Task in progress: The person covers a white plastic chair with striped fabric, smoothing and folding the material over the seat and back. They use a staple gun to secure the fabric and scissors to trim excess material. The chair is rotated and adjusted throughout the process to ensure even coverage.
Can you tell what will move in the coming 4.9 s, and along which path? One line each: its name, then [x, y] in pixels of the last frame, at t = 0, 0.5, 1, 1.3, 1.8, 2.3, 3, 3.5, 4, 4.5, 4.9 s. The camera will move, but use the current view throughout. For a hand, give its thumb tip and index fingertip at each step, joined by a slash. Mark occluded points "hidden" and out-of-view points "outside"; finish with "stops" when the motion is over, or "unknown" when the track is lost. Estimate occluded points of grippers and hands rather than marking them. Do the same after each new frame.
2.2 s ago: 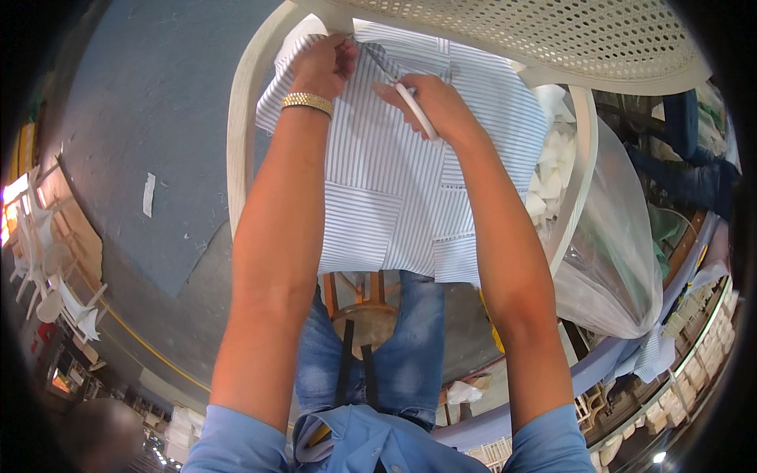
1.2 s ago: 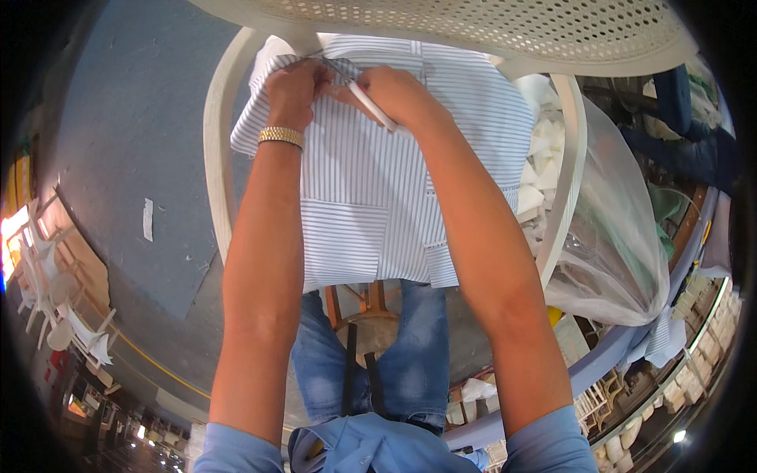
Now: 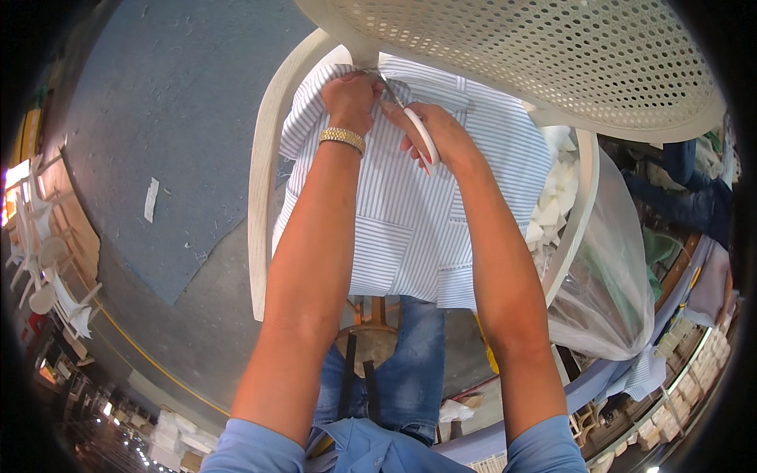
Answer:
left hand: [372, 76]/[376, 74] [372, 77]/[376, 75] [372, 80]/[376, 78] [372, 82]/[377, 79] [352, 67]/[357, 69] [356, 69]/[361, 72] [348, 70]/[354, 72] [361, 73]/[363, 75] [358, 67]/[364, 72] [362, 73]/[367, 73] [363, 74]/[369, 75]

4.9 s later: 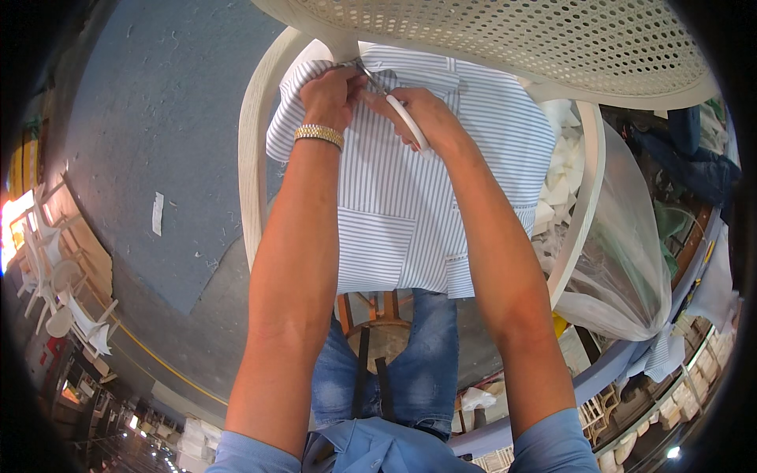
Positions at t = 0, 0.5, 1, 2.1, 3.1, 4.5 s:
scissors with white and red handles: [390, 101] [386, 114] [475, 264] [428, 228] [427, 216] [460, 194]
blue and white striped fabric: [405, 174] [406, 178] [436, 178] [430, 186] stops
left hand: [349, 67]/[355, 66] [349, 65]/[352, 66] [473, 167]/[464, 133] [459, 174]/[444, 180] [458, 177]/[444, 181] [452, 172]/[440, 180]
right hand: [364, 97]/[390, 124] [367, 117]/[381, 125] [466, 255]/[460, 247] [425, 216]/[411, 218] [422, 205]/[415, 206] [457, 177]/[445, 191]

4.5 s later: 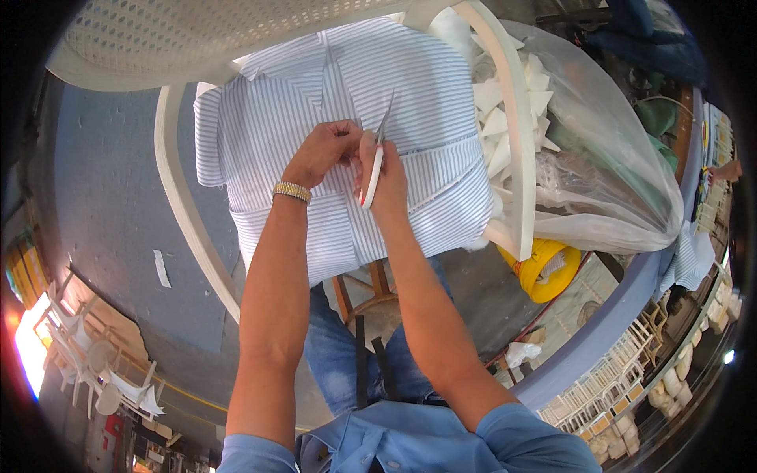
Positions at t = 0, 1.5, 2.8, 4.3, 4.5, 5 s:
scissors with white and red handles: [378, 151] [407, 93] [427, 82] [422, 81] [422, 82] [426, 88]
left hand: [365, 134]/[356, 145] [362, 135]/[353, 145] [379, 29]/[379, 29] [372, 62]/[387, 46] [372, 63]/[386, 46] [366, 50]/[378, 33]
right hand: [363, 136]/[366, 154] [390, 73]/[393, 100] [403, 69]/[408, 92] [406, 70]/[411, 92] [405, 73]/[412, 92] [406, 80]/[407, 96]

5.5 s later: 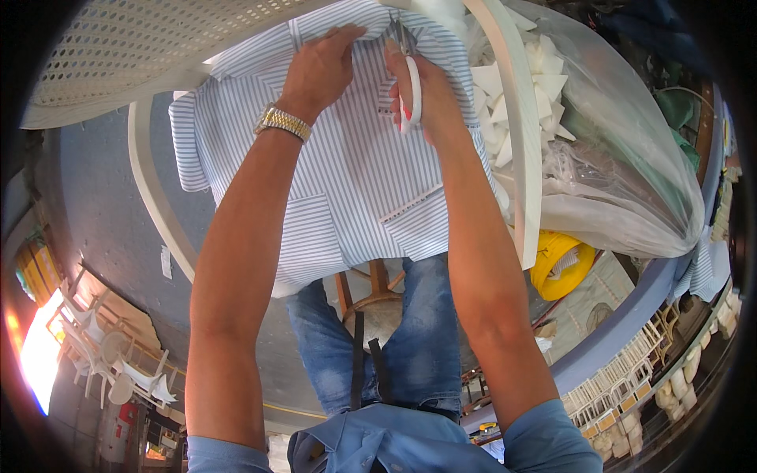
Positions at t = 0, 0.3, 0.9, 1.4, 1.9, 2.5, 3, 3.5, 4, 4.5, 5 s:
scissors with white and red handles: [409, 64] [406, 63] [407, 61] [412, 71] [403, 61] [403, 75] [392, 64] [390, 63] [391, 84] [390, 61] [390, 69]
left hand: [345, 44]/[361, 27] [345, 46]/[361, 29] [347, 44]/[363, 27] [385, 8]/[389, 2] [379, 5]/[377, 3] [375, 21]/[378, 12] [374, 26]/[379, 15] [376, 29]/[383, 16] [368, 25]/[371, 10] [363, 8]/[367, 5] [359, 3]/[360, 2]
right hand: [387, 47]/[388, 79] [384, 43]/[385, 77] [386, 45]/[386, 73] [392, 59]/[392, 84] [386, 50]/[389, 84] [386, 59]/[387, 92] [377, 47]/[374, 78] [373, 47]/[374, 74] [371, 72]/[372, 97] [374, 56]/[373, 77] [369, 56]/[381, 85]

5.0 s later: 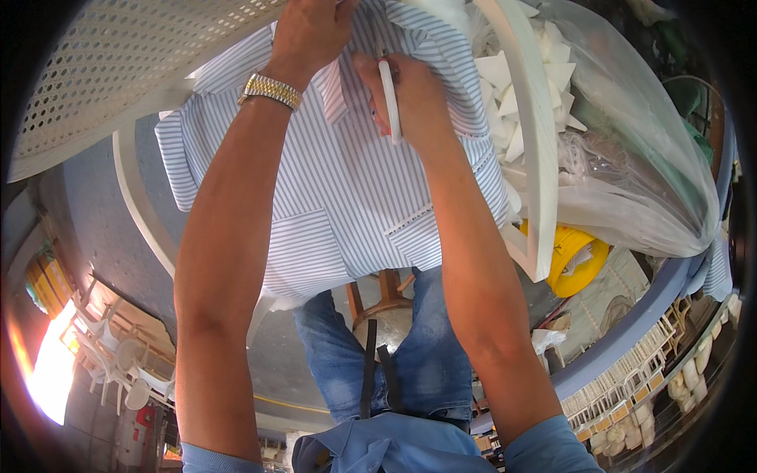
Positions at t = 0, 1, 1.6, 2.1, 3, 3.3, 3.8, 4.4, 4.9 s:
scissors with white and red handles: [384, 69] [376, 99] [362, 61] [356, 59] [363, 62] [369, 65] [381, 62] [381, 74] [377, 63]
left hand: outside [357, 29]/[360, 12] [346, 25]/[357, 12] [343, 27]/[359, 10] [344, 24]/[352, 15] [347, 14]/[351, 3] [339, 7]/outside [347, 41]/[363, 13] [347, 44]/[360, 19]
right hand: [359, 57]/[377, 87] [350, 85]/[360, 110] [342, 43]/[347, 80] [338, 39]/[346, 75] [344, 46]/[351, 80] [347, 49]/[354, 82] [354, 49]/[367, 80] [358, 62]/[364, 92] [350, 48]/[357, 79]

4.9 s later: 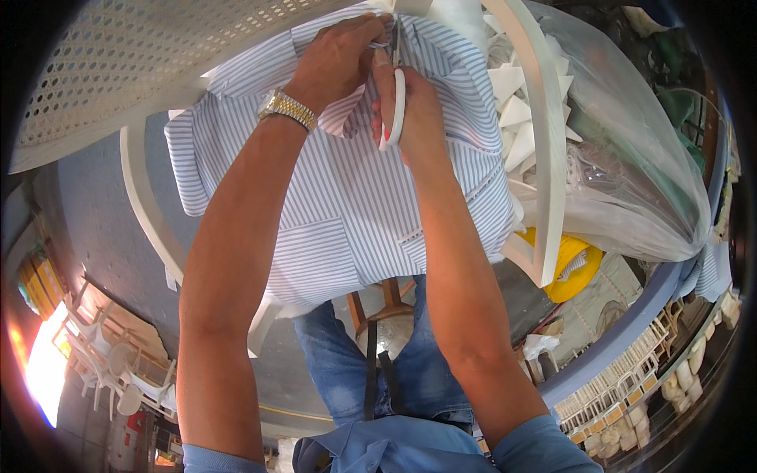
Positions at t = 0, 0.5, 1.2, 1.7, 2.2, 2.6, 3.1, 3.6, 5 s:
scissors with white and red handles: [399, 76] [398, 77] [445, 94] [428, 159] [416, 83] [412, 149] [428, 259] [459, 329] [406, 103]
left hand: [366, 53]/[381, 30] [371, 51]/[383, 26] [408, 48]/[418, 25] [483, 93]/[466, 66] [495, 96]/[475, 46] [491, 91]/[478, 44] [362, 330]/[348, 303] [366, 320]/[358, 291] [372, 70]/[384, 25]
right hand: [374, 59]/[376, 90] [373, 62]/[380, 93] [426, 83]/[423, 96] [408, 114]/[411, 100] [406, 111]/[395, 103] [407, 113]/[397, 118] [418, 271]/[424, 258] [446, 328]/[443, 327] [393, 88]/[401, 110]

